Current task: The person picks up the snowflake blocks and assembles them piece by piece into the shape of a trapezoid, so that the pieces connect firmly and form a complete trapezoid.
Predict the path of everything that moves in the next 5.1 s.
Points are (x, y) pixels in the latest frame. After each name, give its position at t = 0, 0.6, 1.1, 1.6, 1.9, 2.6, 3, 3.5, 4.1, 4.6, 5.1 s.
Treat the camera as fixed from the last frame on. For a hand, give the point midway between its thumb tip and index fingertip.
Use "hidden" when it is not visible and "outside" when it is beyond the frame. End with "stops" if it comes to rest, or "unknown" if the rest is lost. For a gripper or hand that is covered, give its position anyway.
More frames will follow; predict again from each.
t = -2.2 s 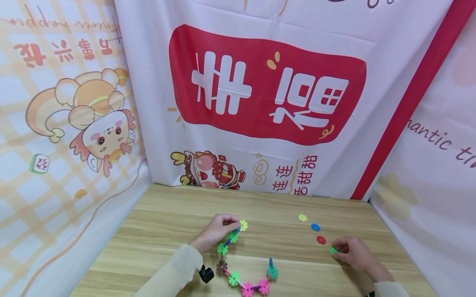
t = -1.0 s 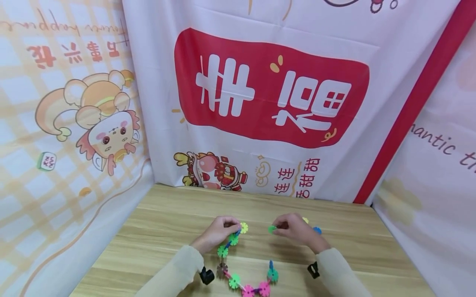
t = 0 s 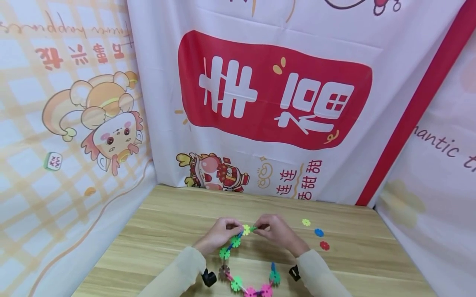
red snowflake block: (324, 245) (324, 245) (324, 244) (324, 244) (323, 244) (297, 240) (270, 231) (256, 229) (253, 232) stops
right hand: (249, 231) (248, 232) (294, 233) (320, 244) (317, 245) (296, 237) (269, 228) (256, 227) (253, 229) (252, 229) (296, 223)

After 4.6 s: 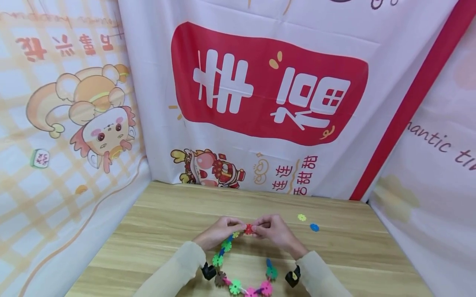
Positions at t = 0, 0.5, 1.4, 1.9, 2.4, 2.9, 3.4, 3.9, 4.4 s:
blue snowflake block: (314, 227) (313, 229) (313, 231) (283, 234) (259, 234) (250, 233) stops
right hand: (248, 227) (292, 219) (308, 231) (281, 232) (258, 236) (249, 236) stops

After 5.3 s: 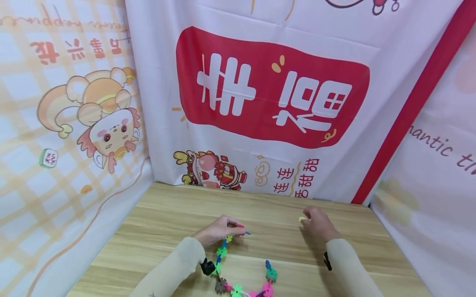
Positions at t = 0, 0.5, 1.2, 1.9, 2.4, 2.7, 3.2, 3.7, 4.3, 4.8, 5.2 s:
multicolored snowflake block chain: (221, 285) (223, 281) (228, 275) (228, 277) (229, 278) (229, 279) stops
red snowflake block: (240, 227) (237, 219) (232, 214) (233, 216) (234, 217) (234, 217) (235, 219) stops
blue snowflake block: (248, 233) (245, 223) (240, 216) (241, 219) (242, 220) (242, 220) (243, 222) (242, 222) (240, 222) hidden hidden
yellow snowflake block: (303, 219) (301, 220) (293, 222) (256, 220) (250, 220) (248, 221) (248, 222) (248, 223) (247, 222) (246, 225) (248, 227)
left hand: (242, 230) (239, 220) (235, 215) (235, 218) (235, 218) (236, 219) (238, 221) (238, 221) (237, 221) (237, 223) (239, 224)
right hand: (299, 219) (298, 222) (288, 220) (256, 218) (249, 219) (248, 220) (247, 220) (259, 232) (264, 252) (260, 242) (255, 233)

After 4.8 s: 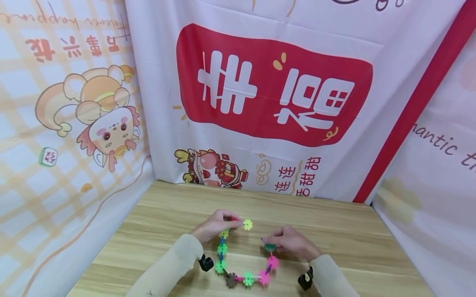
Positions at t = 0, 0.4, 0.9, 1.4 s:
right hand: (261, 241) (256, 232) stops

